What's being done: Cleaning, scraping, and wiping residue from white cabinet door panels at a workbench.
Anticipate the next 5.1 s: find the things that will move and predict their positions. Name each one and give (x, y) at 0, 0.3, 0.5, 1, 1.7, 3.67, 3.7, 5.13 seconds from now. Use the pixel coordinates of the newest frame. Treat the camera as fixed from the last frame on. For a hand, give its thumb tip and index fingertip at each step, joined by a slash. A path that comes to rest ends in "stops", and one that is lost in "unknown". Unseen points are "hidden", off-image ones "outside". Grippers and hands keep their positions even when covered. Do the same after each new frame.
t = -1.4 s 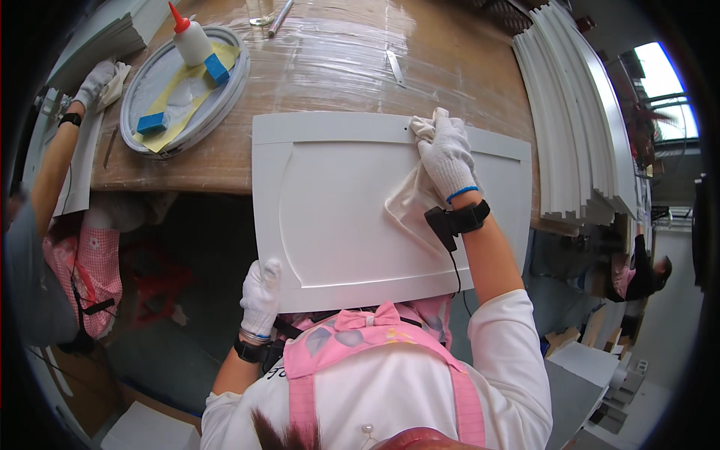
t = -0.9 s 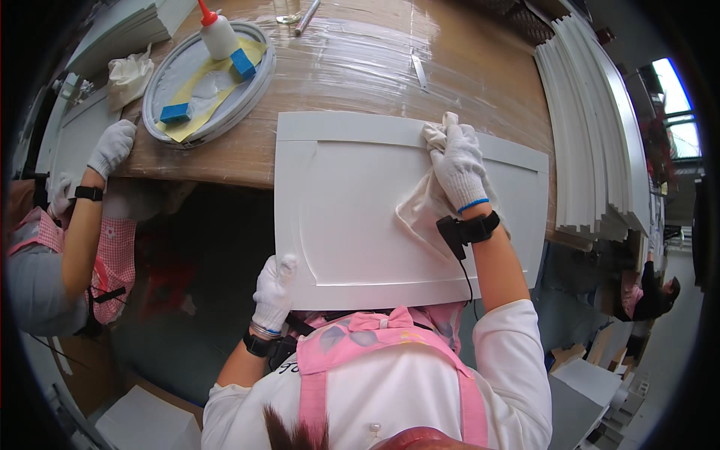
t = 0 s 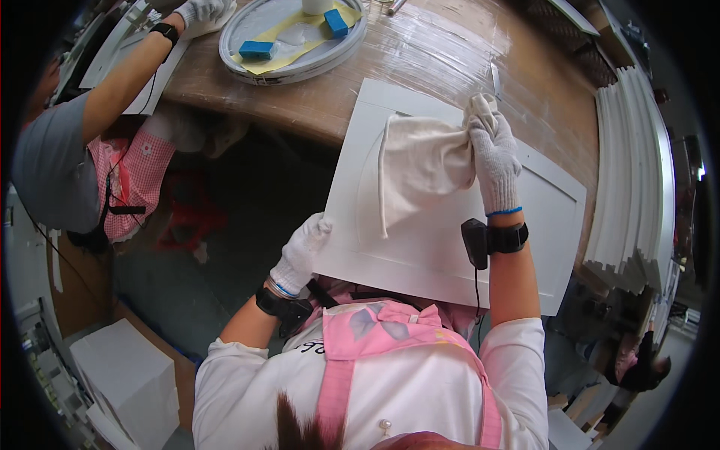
white wiping cloth: (430, 157) (341, 191) (394, 274) (351, 314) (438, 186) (492, 147) (494, 148) (384, 214)
white cabinet door panel: (450, 208) (460, 201) (455, 189) (458, 190) (449, 181) (446, 190) (446, 190) (462, 195)
left hand: (326, 224)/(339, 221) (299, 221)/(339, 218) (283, 211)/(338, 206) (279, 197)/(341, 191) (313, 195)/(336, 188) (307, 187)/(301, 169) (309, 187)/(304, 174) (316, 197)/(331, 198)
right hand: (462, 125)/(462, 117) (355, 208)/(356, 170) (415, 252)/(392, 234) (366, 292)/(337, 282) (455, 181)/(439, 159) (509, 141)/(517, 117) (510, 140)/(518, 117) (376, 241)/(371, 219)

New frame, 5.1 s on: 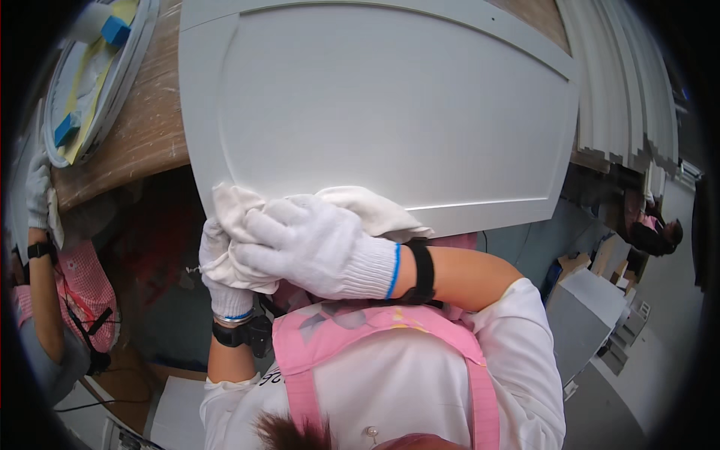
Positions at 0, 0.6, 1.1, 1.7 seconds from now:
white wiping cloth: (281, 219) (583, 210) (425, 165) (543, 65)
white cabinet door panel: (388, 112) (423, 117) (415, 107) (390, 117)
left hand: (210, 227)/(229, 210) (188, 220)/(204, 204) (176, 222)/(193, 215) (176, 221)/(199, 211)
right hand: (291, 258)/(267, 241) (586, 220)/(595, 203) (396, 245)/(377, 218) (544, 99)/(559, 78)

